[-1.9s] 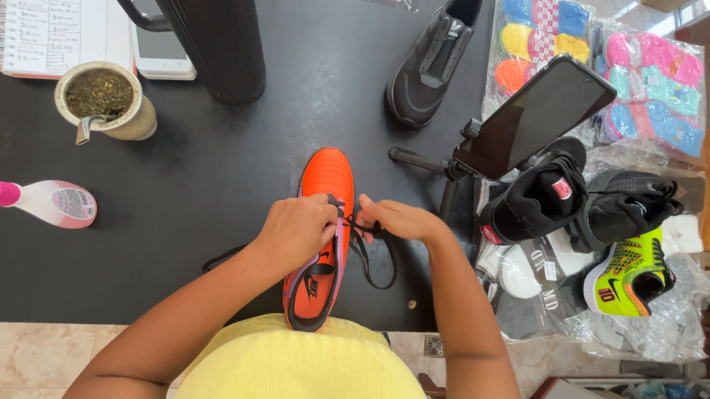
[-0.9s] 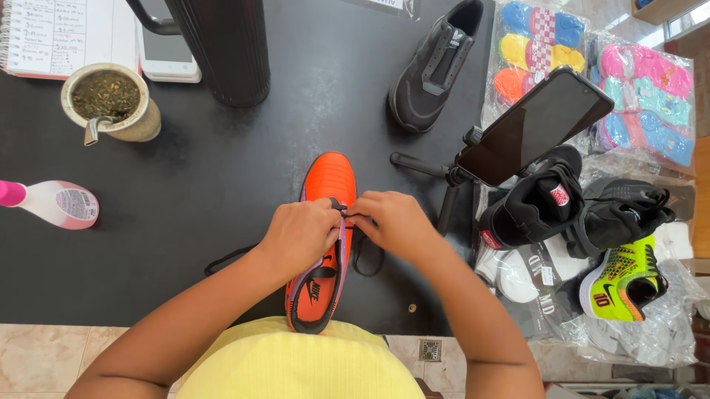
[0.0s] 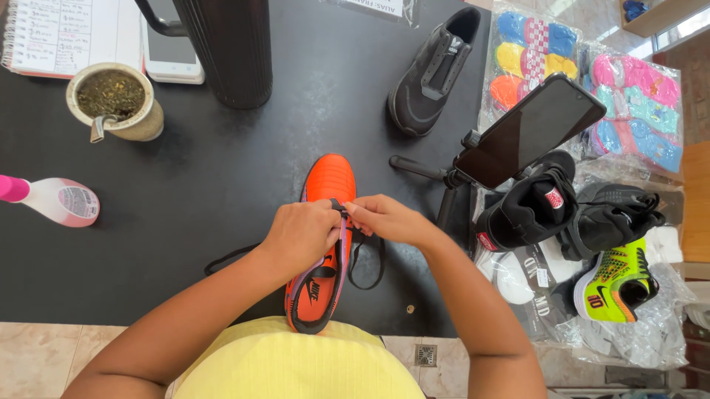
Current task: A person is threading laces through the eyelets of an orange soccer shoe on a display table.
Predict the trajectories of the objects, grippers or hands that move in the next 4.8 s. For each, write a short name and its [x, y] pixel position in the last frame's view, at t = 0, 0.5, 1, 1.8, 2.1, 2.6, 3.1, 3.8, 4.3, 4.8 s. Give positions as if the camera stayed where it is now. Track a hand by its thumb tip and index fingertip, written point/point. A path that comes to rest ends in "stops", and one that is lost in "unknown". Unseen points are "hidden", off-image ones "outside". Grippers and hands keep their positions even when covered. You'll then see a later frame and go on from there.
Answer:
black shoelace: [346, 215] [346, 217] [320, 226] [324, 228] [325, 227] [320, 229] [321, 228] [314, 229] [332, 226] [319, 219]
left hand: [337, 230]/[330, 236] [317, 212]/[312, 223] [180, 304]/[187, 314] [276, 268]/[261, 279] [274, 274]/[264, 291] [159, 271]/[160, 309] [68, 279]/[83, 321] [259, 254]/[260, 260] [307, 221]/[299, 232] [125, 236]/[115, 263]
right hand: [347, 211]/[352, 228] [336, 243]/[364, 232] [337, 237]/[366, 242] [328, 241]/[361, 239] [333, 237]/[360, 235] [336, 234]/[360, 239] [337, 235]/[347, 225] [445, 362]/[444, 362] [404, 273]/[404, 256] [353, 250]/[329, 241]

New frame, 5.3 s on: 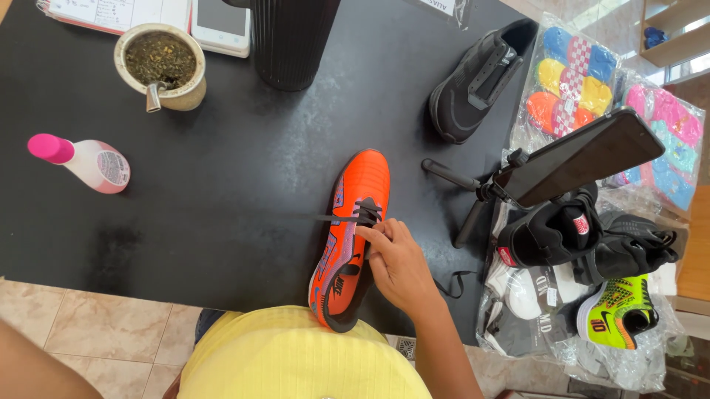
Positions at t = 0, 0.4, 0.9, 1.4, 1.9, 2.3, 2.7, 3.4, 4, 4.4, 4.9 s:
black shoelace: [359, 218] [357, 219] [362, 213] [364, 210] [362, 210] [365, 212] [367, 226] stops
left hand: outside [308, 230]/[304, 235] [350, 216]/[351, 206] [350, 219]/[351, 218] [349, 224]/[347, 223] [357, 248]/[348, 226] [352, 241]/[328, 238] [355, 238]/[337, 235] [339, 207]/[346, 201] [345, 210]/[349, 219] [369, 244]/[340, 228]
right hand: [380, 248]/[353, 234] [366, 242]/[363, 240] [359, 230]/[357, 226] [361, 231]/[358, 222] [357, 231]/[356, 222] [360, 233]/[363, 230] [467, 328]/[464, 324] [508, 362]/[506, 362] [401, 281]/[400, 268] [384, 273]/[388, 263] [383, 252]/[385, 249]

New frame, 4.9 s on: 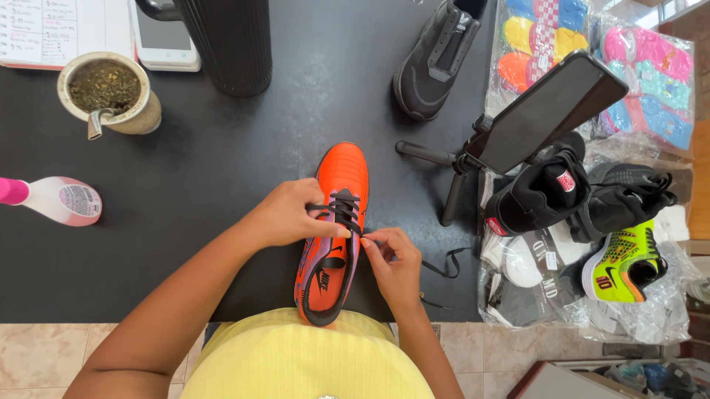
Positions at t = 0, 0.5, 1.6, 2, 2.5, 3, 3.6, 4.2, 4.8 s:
left hand: [342, 233]/[311, 221] [337, 230]/[318, 223] [341, 231]/[331, 220] [360, 294]/[367, 281] [365, 310]/[363, 326] [124, 247]/[151, 245] [340, 260]/[328, 248] [355, 253]/[345, 233] [341, 240]/[345, 236]
right hand: [364, 239]/[365, 236] [376, 243]/[378, 244] [445, 306]/[442, 299] [601, 355]/[591, 340] [704, 345]/outside [675, 308]/[684, 305] [421, 252]/[415, 250] [368, 231]/[364, 233] [357, 229]/[356, 227]

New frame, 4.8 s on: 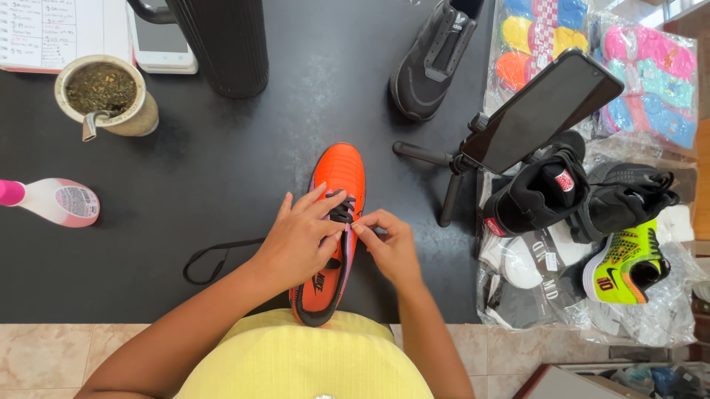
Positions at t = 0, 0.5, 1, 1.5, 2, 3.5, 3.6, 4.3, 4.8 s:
left hand: [339, 237]/[342, 233] [342, 227]/[342, 224] [341, 227]/[341, 228] [354, 213]/[361, 217] [112, 172]/[115, 185] [316, 239]/[311, 245] [312, 239]/[304, 249] [245, 248]/[223, 259] [306, 292]/[294, 304]
right hand: [355, 227]/[354, 225] [372, 241]/[360, 221] [357, 215]/[362, 214] [336, 241]/[361, 203] [346, 241]/[373, 211] [337, 248]/[364, 216] [336, 248]/[364, 215] [335, 244]/[353, 200] [324, 280]/[317, 274]

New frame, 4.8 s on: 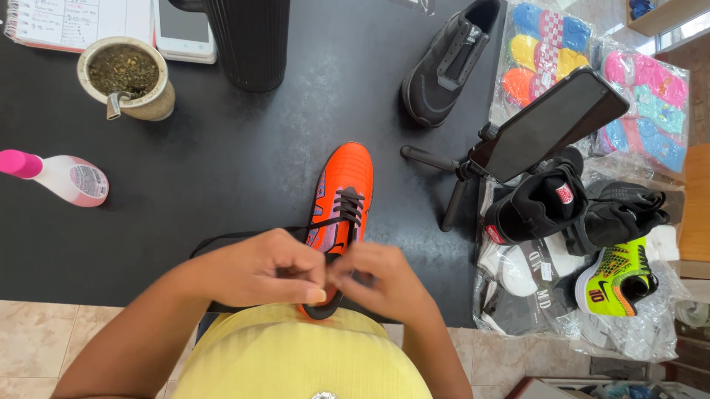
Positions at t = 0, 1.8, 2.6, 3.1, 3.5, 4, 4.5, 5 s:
right hand: [335, 277]/[329, 270] [360, 237]/[343, 227] [345, 230]/[345, 227] [344, 228]/[345, 225] [342, 228]/[342, 223] [345, 226]/[346, 224] [453, 313]/[452, 313] [512, 348]/[509, 348]

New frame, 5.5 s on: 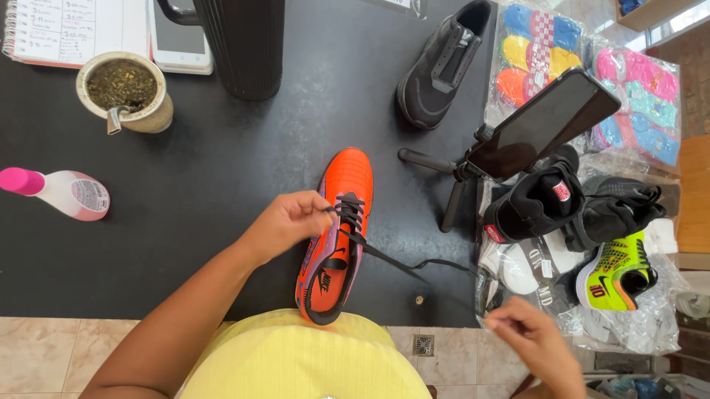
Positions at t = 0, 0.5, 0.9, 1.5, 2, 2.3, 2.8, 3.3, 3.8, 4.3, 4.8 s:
left hand: [328, 222]/[324, 227] [338, 260]/[340, 201] [340, 259]/[334, 214] [360, 278]/[352, 264] [319, 297]/[296, 305] [213, 277]/[210, 245] [348, 244]/[344, 243] stops
right hand: [490, 324]/[487, 324] [562, 344]/[564, 339] [612, 346]/[621, 347] [645, 263]/[642, 258] [590, 240]/[583, 227] [496, 247]/[501, 237] [372, 240]/[369, 240] [374, 239]/[373, 244] [370, 231]/[367, 238] [367, 235]/[366, 240] [363, 246]/[359, 239]

